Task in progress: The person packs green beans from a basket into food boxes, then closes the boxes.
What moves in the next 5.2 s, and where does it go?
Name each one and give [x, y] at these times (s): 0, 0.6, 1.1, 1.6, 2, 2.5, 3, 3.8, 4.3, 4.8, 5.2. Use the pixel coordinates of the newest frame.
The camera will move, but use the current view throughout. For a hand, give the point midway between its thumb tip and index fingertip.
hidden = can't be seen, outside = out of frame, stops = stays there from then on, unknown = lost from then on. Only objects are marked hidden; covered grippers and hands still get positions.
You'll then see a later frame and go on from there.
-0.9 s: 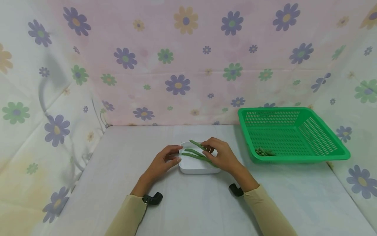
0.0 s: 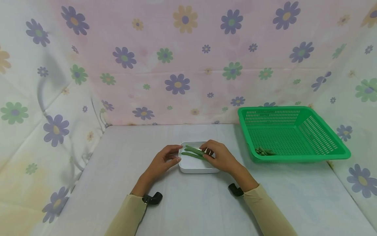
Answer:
right hand: [198, 153] [198, 154] [201, 149] [210, 142] [224, 135] [240, 128] [254, 125] [256, 137] [257, 145] [257, 149] [256, 149]

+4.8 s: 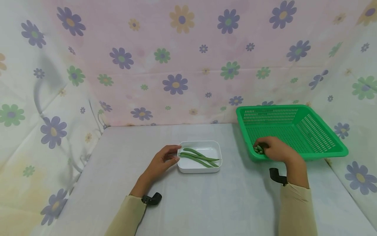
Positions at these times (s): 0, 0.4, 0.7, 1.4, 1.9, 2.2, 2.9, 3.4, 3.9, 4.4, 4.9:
green bean: hidden hidden [264, 150] [264, 146] [264, 142] [262, 138] [250, 134] [237, 136] [221, 140] [211, 145] [206, 148]
right hand: [256, 148] [255, 148] [256, 149] [257, 146] [256, 141] [255, 137] [244, 132] [231, 132] [214, 135] [204, 141] [199, 146]

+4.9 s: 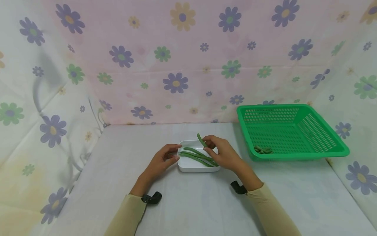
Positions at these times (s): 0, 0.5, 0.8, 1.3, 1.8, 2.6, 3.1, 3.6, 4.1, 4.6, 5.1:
green bean: [207, 147] [204, 149] [203, 149] [201, 150] [200, 153] [198, 154] stops
right hand: [199, 145] [196, 148] [196, 149] [196, 150] [196, 154] [198, 156] [201, 151] [215, 141] [235, 130] [252, 126] [265, 128]

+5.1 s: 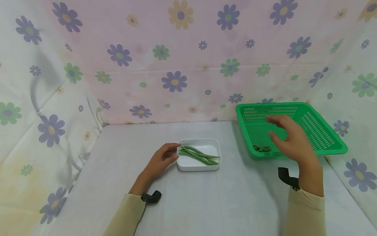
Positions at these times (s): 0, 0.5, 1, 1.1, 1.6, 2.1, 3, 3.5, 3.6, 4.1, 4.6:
green bean: hidden hidden hidden hidden hidden hidden [262, 147] [263, 145] [262, 144] [261, 139] [261, 131]
right hand: [264, 126] [267, 134] [258, 141] [257, 142] [255, 145] [254, 146] [256, 147] [255, 144] [254, 142] [253, 137] [254, 127]

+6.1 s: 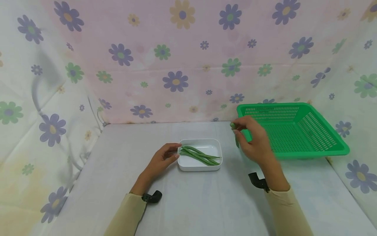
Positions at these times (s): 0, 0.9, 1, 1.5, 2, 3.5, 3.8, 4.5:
green bean: [235, 132] [214, 142] [213, 142] [211, 145] [207, 146] [202, 149] stops
right hand: [229, 127] [207, 137] [205, 138] [202, 142] [200, 145] [200, 152] stops

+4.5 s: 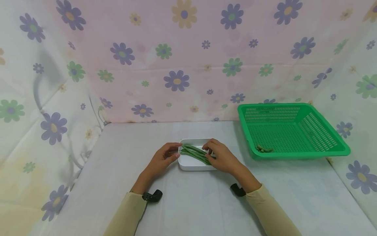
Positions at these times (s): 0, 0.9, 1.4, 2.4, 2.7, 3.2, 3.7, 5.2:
right hand: [200, 153] [212, 142] [222, 136] [247, 127] [249, 128] [247, 135] [248, 135] [257, 148]

